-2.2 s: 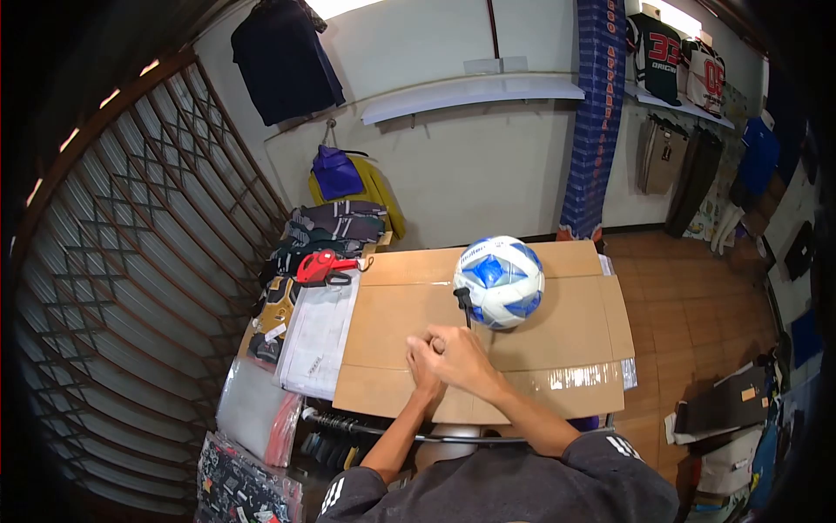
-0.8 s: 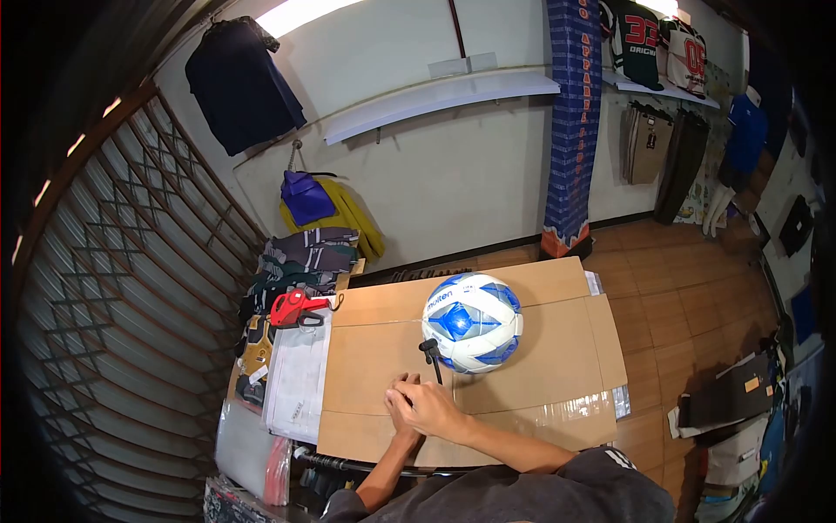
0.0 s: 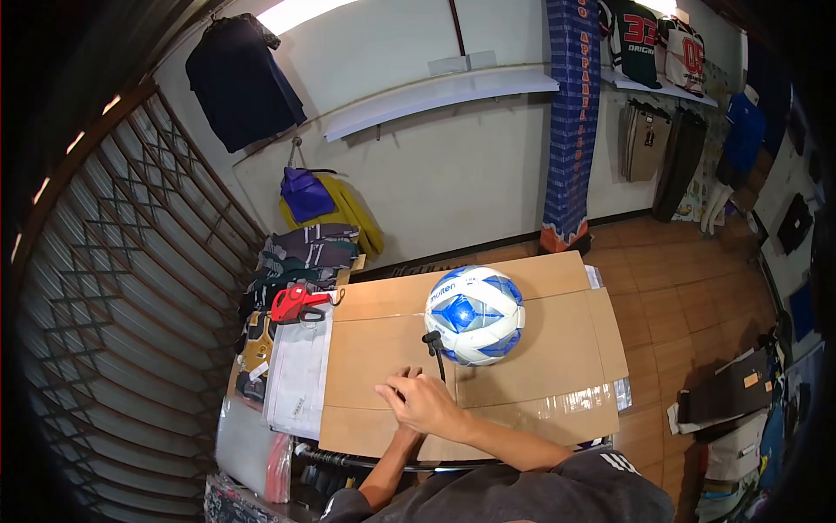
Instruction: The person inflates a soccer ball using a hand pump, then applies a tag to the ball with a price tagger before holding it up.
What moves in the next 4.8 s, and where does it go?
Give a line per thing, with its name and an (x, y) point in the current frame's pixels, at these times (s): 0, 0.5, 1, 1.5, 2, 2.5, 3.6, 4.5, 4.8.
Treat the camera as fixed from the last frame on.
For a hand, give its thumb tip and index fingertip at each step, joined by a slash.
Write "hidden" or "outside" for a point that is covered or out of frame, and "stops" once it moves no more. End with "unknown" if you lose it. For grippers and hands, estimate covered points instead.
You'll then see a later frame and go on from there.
yellow and black hand pump: (408, 392) (422, 419) (406, 405) (419, 428) (411, 416) (417, 426) (403, 426) (424, 427) (412, 407)
right hand: (378, 391)/(392, 393) (387, 390)/(400, 396) (374, 392)/(390, 396) (382, 404)/(399, 407) (381, 398)/(395, 399) (392, 410)/(401, 407) (387, 413)/(398, 417) (424, 370)/(425, 379) (459, 354)/(469, 289)

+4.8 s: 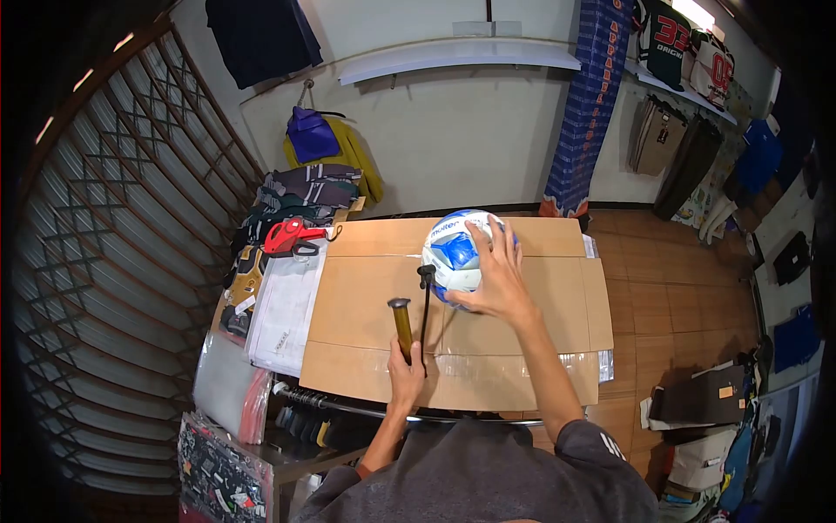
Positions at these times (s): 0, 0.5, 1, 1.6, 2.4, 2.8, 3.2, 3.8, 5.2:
blue and white soccer ball: (470, 259) (464, 260) (464, 261) (463, 263) (473, 258) (468, 260) (465, 261) (462, 261) (443, 262)
yellow and black hand pump: (405, 333) (418, 339) (418, 339) (418, 339) (363, 352) (331, 353) (314, 346) stops
red price tagger gun: (291, 237) (291, 237) (291, 237) (291, 237) (291, 237) (291, 237) (291, 237) (288, 238) (360, 274)
left hand: (416, 343)/(408, 337) (424, 284)/(409, 270) (411, 276)/(411, 275) (418, 280)/(415, 281) (364, 284)/(362, 286) (330, 288)/(330, 286) (312, 288)/(310, 286) (305, 255)/(292, 264) (364, 313)/(363, 296)
right hand: (455, 290)/(473, 224) (457, 299)/(473, 226) (455, 302)/(474, 231) (453, 308)/(471, 237) (458, 292)/(496, 225) (454, 299)/(490, 233) (450, 296)/(489, 235) (444, 292)/(487, 232) (366, 322)/(371, 314)

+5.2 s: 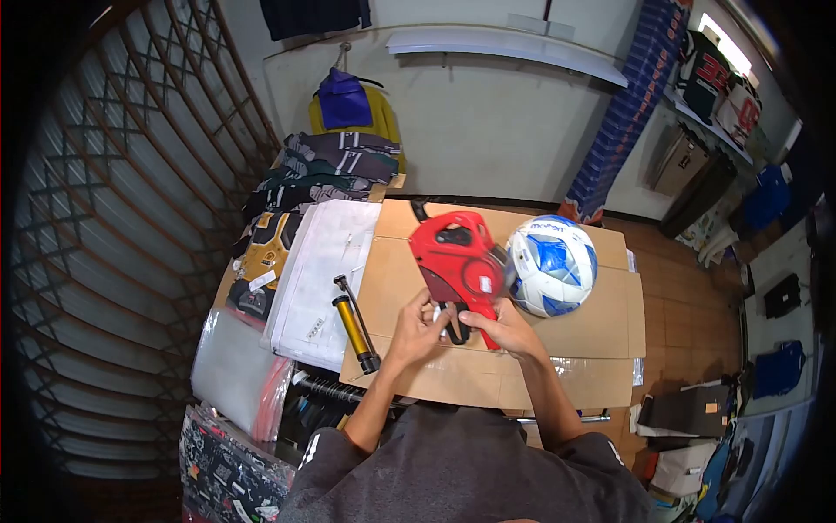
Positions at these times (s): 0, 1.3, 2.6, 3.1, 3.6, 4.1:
blue and white soccer ball: (550, 267) (581, 274) (573, 271) (574, 271) (560, 277) (544, 279)
red price tagger gun: (460, 268) (636, 346) (641, 295) (642, 299) (640, 305) (622, 295)
left hand: (452, 310)/(449, 290) (607, 327)/(579, 276) (596, 306)/(582, 259) (596, 305)/(585, 258) (579, 308)/(552, 268) (558, 312)/(521, 271)
right hand: (460, 322)/(459, 311) (605, 369)/(610, 355) (628, 317)/(632, 302) (631, 321)/(627, 310) (633, 320)/(634, 313) (618, 306)/(621, 312)

